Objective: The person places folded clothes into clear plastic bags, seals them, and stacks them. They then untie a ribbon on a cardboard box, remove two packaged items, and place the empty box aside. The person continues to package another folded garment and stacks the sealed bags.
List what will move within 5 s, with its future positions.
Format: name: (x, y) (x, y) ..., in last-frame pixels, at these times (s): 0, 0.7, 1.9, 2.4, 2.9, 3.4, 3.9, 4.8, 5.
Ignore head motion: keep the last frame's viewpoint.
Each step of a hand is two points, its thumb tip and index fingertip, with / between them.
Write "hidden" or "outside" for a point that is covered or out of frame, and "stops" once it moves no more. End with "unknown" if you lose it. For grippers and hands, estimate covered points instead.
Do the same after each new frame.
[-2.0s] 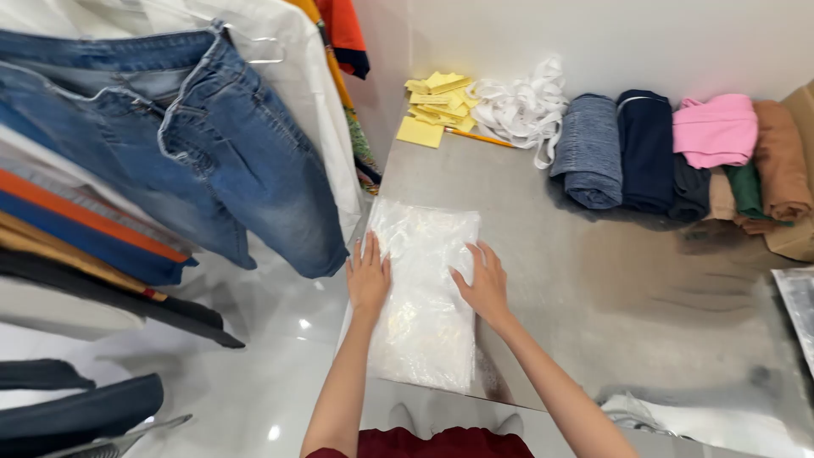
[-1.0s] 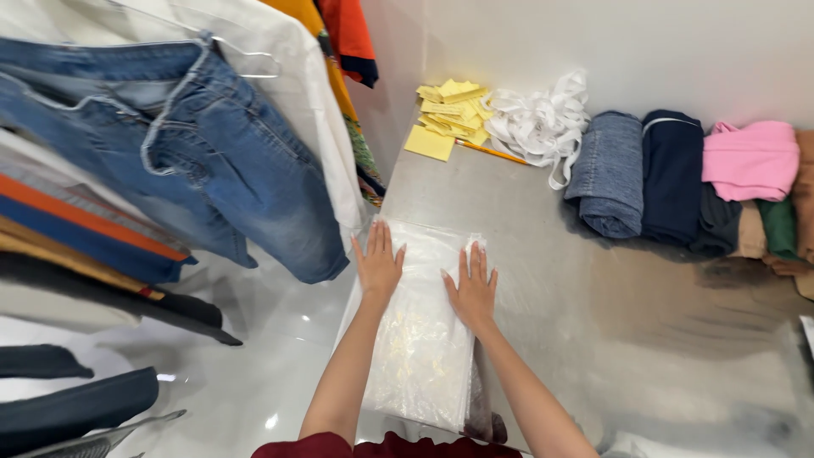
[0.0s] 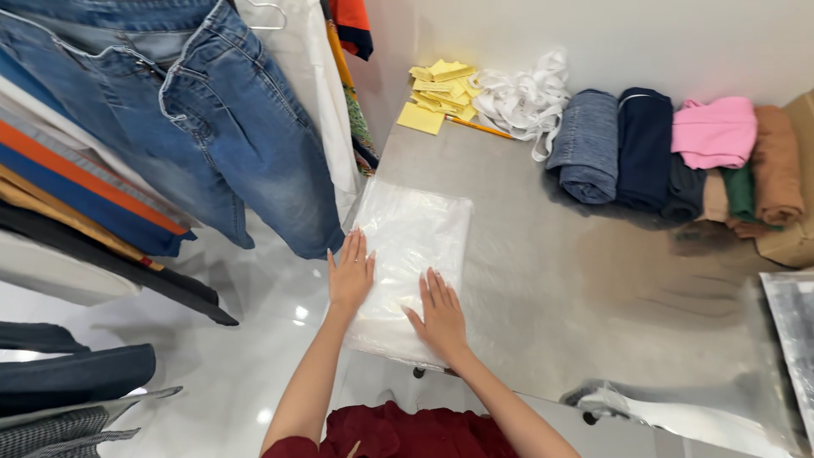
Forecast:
clear plastic zip bag: (795, 331) (795, 331) outside outside (754, 315) (522, 284) (539, 298) (600, 314) (597, 313)
rolled black and white plaid garment: hidden hidden outside outside (776, 340) (507, 278) stops
left hand: (373, 255)/(363, 235) (373, 290)/(369, 270) (810, 284)/(803, 283) outside (714, 311)/(666, 317) (514, 261)/(478, 254) (578, 277)/(575, 280) (725, 333)/(717, 333) (718, 328)/(715, 328)
right hand: (402, 309)/(420, 277) (417, 304)/(425, 279) outside outside (787, 283)/(778, 272) (572, 274)/(564, 269) (637, 300)/(623, 301) (745, 339)/(723, 329) (737, 340)/(723, 328)

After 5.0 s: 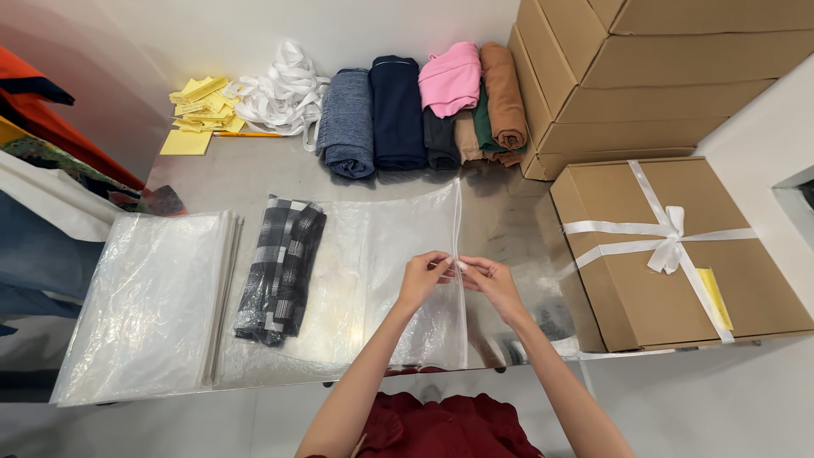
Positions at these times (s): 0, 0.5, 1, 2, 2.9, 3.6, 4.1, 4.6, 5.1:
clear plastic zip bag: (362, 280) (358, 281) (361, 277) (379, 284) (388, 284) (383, 273) (399, 268) (405, 280) (412, 285)
rolled black and white plaid garment: (280, 270) (280, 270) (280, 270) (300, 271) (298, 270) (298, 270) (304, 267) (287, 272) (315, 265)
left hand: (452, 260)/(455, 261) (454, 268)/(449, 273) (439, 269)/(438, 272) (289, 263)/(263, 258) (389, 280)/(382, 287) (310, 233)/(319, 238) (274, 259)/(282, 261) (286, 253)/(295, 259) (269, 237)/(278, 243)
right hand: (460, 266)/(457, 258) (459, 279)/(456, 255) (450, 275)/(443, 260) (381, 294)/(361, 272) (398, 293)/(382, 269) (322, 257)/(330, 261) (307, 267)/(321, 264) (268, 247)/(290, 258) (329, 247)/(335, 253)

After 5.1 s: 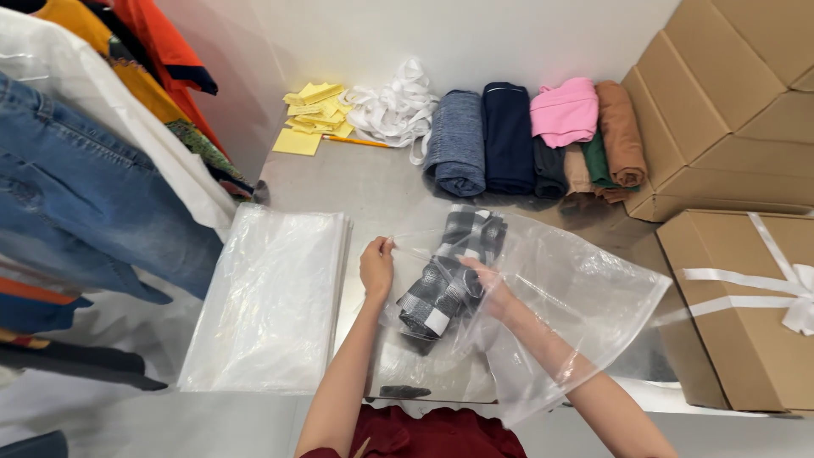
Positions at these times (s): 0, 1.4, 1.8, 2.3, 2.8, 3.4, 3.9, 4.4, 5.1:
clear plastic zip bag: (515, 305) (488, 304) stops
rolled black and white plaid garment: (452, 274) (713, 287) (658, 270) (553, 210) (496, 109) (493, 117) stops
left hand: (389, 240)/(394, 246) (471, 283)/(456, 268) (644, 256)/(627, 246) (555, 196)/(526, 195) (508, 104)/(478, 95) (475, 148)/(463, 136) (475, 242)/(465, 226) (424, 237)/(406, 222) (434, 268)/(414, 256)
right hand: (461, 257)/(465, 264) (710, 282)/(710, 275) (681, 261)/(675, 224) (568, 237)/(571, 193) (499, 140)/(514, 121) (526, 164)/(531, 159) (487, 251)/(482, 233) (555, 254)/(565, 237) (491, 271)/(494, 250)

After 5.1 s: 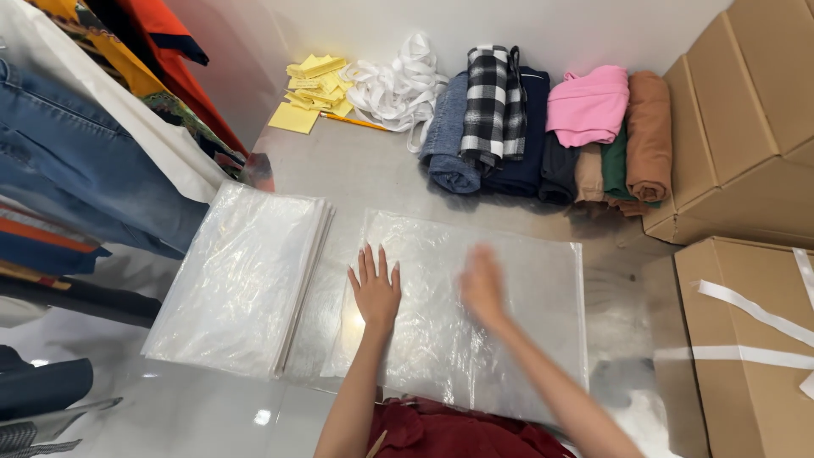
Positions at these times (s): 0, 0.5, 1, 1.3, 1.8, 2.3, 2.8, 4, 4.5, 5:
clear plastic zip bag: (460, 312) (460, 312) (460, 312) (460, 312) (460, 312) (455, 307) (482, 315) (521, 319) stops
left hand: (398, 266)/(382, 249) (394, 270)/(380, 251) (456, 350)/(446, 321) (360, 339)/(348, 314) (358, 341)/(347, 315) (355, 320)/(329, 299) (434, 316)/(431, 310) (504, 329)/(497, 304) (507, 301)/(499, 278) (511, 302)/(499, 278)
right hand: (464, 274)/(472, 253) (545, 341)/(555, 317) (549, 339)/(561, 317) (539, 334)/(545, 319) (470, 370)/(473, 343) (543, 379)/(556, 353) (556, 359)/(549, 349) (576, 332)/(568, 334) (598, 333)/(598, 329) (542, 295)/(555, 276)

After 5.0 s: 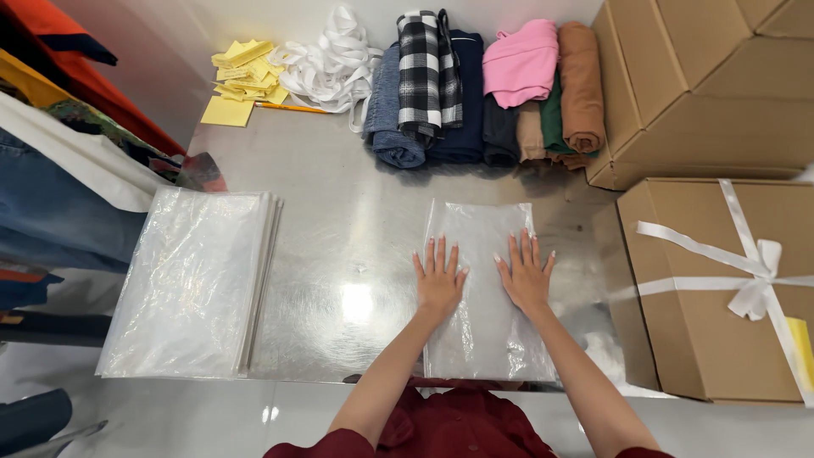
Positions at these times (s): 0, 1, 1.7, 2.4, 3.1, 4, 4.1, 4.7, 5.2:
clear plastic zip bag: (485, 288) (485, 288) (485, 288) (485, 288) (478, 282) (157, 278) (158, 280) (179, 285) (174, 280)
left hand: (468, 268)/(456, 246) (442, 221)/(434, 203) (440, 274)/(433, 251) (484, 329)/(480, 299) (437, 283)/(430, 283) (97, 270)/(108, 261) (111, 276)/(110, 271) (162, 226)/(162, 227) (154, 222)/(150, 225)
right hand: (498, 257)/(509, 237) (442, 247)/(443, 221) (493, 233)/(499, 211) (507, 326)/(514, 300) (525, 271)/(532, 269) (259, 264)/(264, 266) (245, 266)/(253, 270) (239, 279)/(244, 286) (243, 275)/(251, 280)

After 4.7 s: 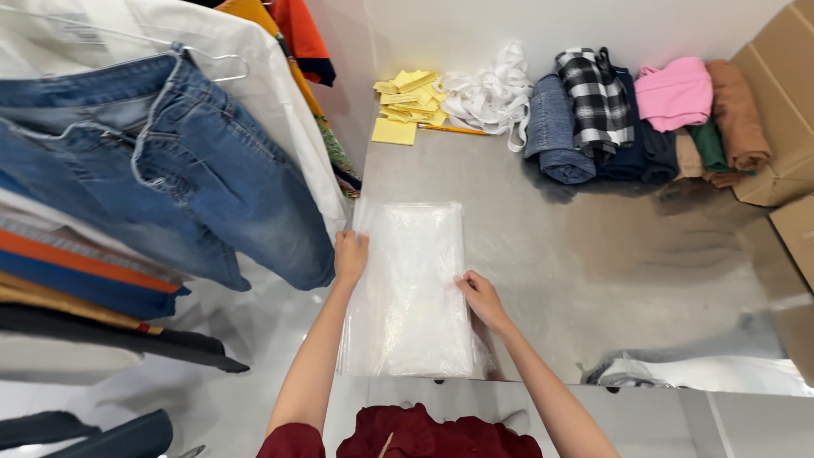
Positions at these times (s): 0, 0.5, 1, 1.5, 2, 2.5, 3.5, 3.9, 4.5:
left hand: (363, 234)/(355, 236) (365, 230)/(359, 232) (371, 232)/(372, 213) (430, 236)/(431, 217) (392, 239)/(376, 222) (376, 273)/(367, 252) (416, 322)/(408, 298) (378, 319)/(369, 298) (384, 313)/(373, 298)
right hand: (458, 282)/(460, 289) (459, 279)/(463, 284) (431, 241)/(441, 218) (432, 242)/(442, 219) (434, 244)/(442, 220) (437, 240)/(441, 224) (433, 314)/(438, 287) (419, 315)/(420, 296) (431, 326)/(430, 302)

